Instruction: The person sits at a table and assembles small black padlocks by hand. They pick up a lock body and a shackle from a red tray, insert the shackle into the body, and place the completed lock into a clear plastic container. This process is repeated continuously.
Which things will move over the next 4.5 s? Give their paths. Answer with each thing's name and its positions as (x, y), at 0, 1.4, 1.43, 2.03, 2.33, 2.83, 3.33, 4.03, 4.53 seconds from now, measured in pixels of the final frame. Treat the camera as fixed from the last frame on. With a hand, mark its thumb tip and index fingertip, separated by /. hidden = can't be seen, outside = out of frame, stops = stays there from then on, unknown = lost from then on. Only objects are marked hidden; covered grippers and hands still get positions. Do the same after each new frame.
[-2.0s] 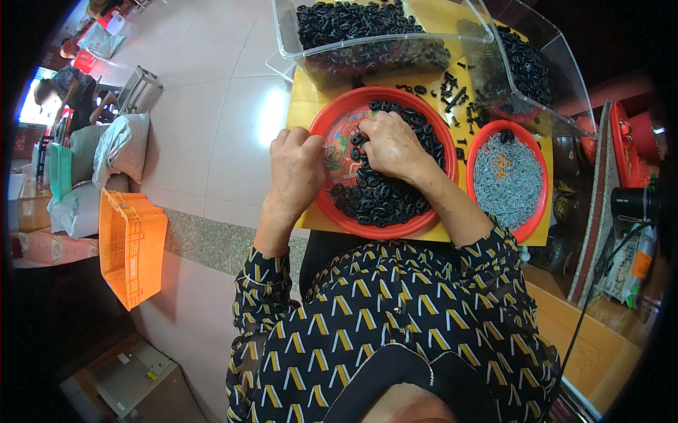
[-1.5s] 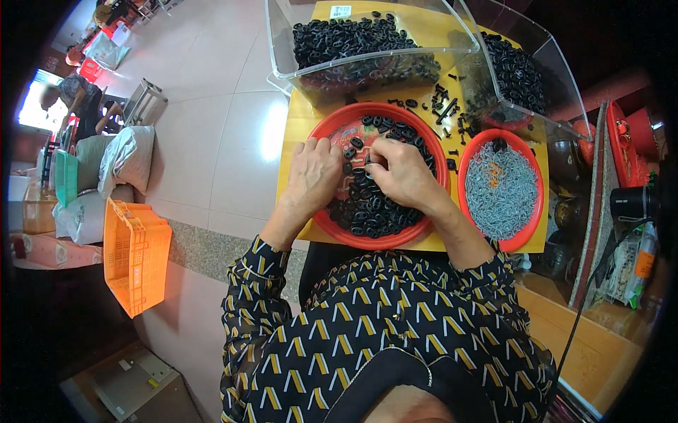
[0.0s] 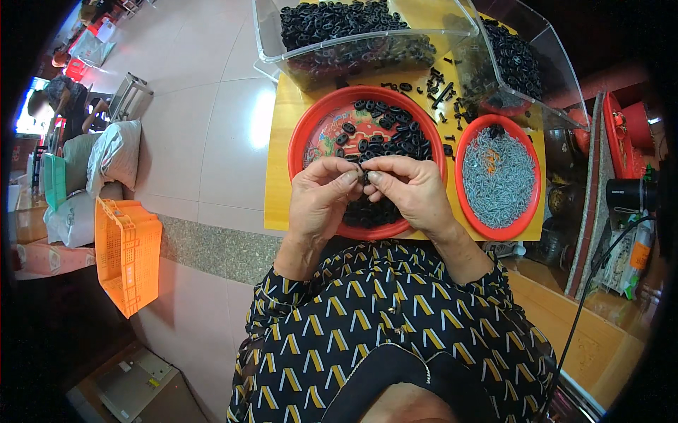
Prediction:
black oval plastic lock body: (349, 128) (351, 122) (351, 121) (356, 174) (359, 179) (370, 185) (374, 187) (372, 179) (512, 98)
small metal shackle pin: hidden (384, 167) (384, 167) (379, 177) (377, 180) (378, 180) hidden hidden hidden
left hand: (351, 175)/(351, 165) (348, 136)/(349, 133) (349, 137)/(349, 134) (350, 180)/(355, 159) (355, 186)/(362, 165) (367, 191)/(372, 169) (368, 192)/(375, 171) (366, 185)/(370, 160) (343, 199)/(343, 176)
right hand: (373, 175)/(365, 166) (391, 164)/(387, 162) (391, 165)/(387, 162) (383, 179)/(382, 171) (379, 182)/(380, 176) (379, 186)/(379, 179) (384, 186)/(382, 182) (391, 174)/(382, 171) (527, 98)/(525, 96)

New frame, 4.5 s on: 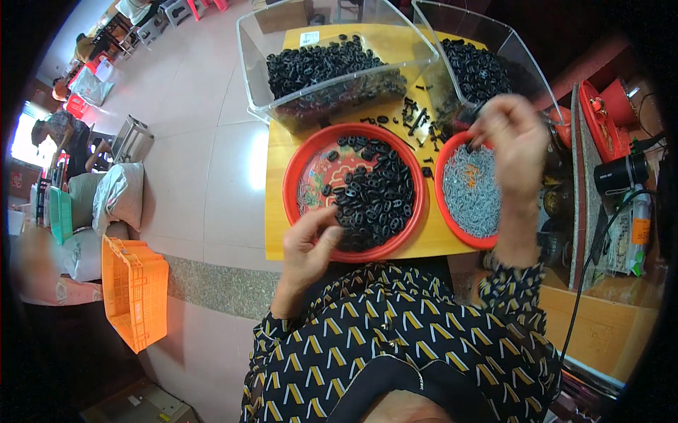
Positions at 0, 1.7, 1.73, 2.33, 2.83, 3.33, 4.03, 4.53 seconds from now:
black oval plastic lock body: hidden (364, 171) (364, 170) (424, 144) hidden hidden hidden hidden
left hand: (334, 227)/(332, 207) (299, 212)/(286, 201) (298, 212)/(286, 201) stops
right hand: (485, 110)/(483, 108) (370, 169)/(368, 164) (370, 169)/(367, 164) (427, 144)/(422, 136) (492, 97)/(495, 84) (389, 178)/(384, 175) (394, 172)/(390, 167) (384, 180)/(383, 172)

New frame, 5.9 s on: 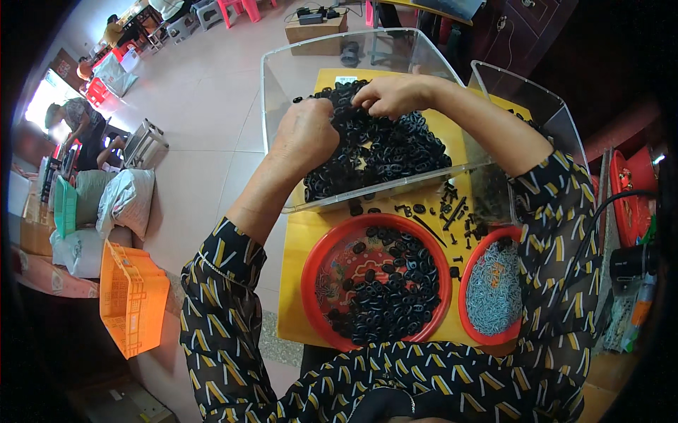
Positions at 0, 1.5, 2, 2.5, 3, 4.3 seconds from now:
handful of black plastic lock bodies: hidden (379, 168) (374, 141) (392, 121) (399, 261) (383, 285)
left hand: (326, 124)/(326, 121) (367, 199)/(348, 152) (350, 106)/(359, 120) (369, 72)/(390, 95) (369, 223)/(382, 225) (353, 319)/(362, 309)
right hand: (375, 120)/(352, 115) (354, 142)/(363, 150) (347, 98)/(340, 129) (359, 58)/(349, 97) (367, 207)/(362, 234) (414, 298)/(409, 288)

